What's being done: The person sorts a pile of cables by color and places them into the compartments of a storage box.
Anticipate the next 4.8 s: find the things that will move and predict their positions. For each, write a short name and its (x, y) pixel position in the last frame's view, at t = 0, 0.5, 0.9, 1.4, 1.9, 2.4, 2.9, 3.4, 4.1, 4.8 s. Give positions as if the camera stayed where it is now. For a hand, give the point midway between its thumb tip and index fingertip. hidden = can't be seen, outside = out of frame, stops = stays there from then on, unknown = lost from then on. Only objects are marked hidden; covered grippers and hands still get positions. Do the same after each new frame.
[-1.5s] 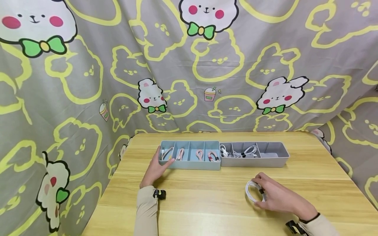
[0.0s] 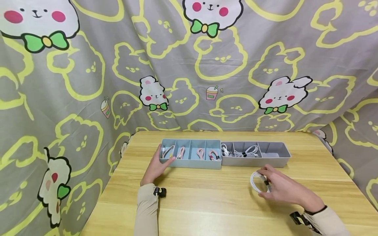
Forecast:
coiled white cable: (260, 182) (264, 178) (268, 173) (271, 168) (274, 164) (276, 158) (279, 154) (281, 151) (283, 149) (284, 148)
right hand: (258, 185) (263, 180) (265, 175) (269, 169) (272, 166) (276, 160) (278, 156) (281, 153) (283, 150) (283, 148)

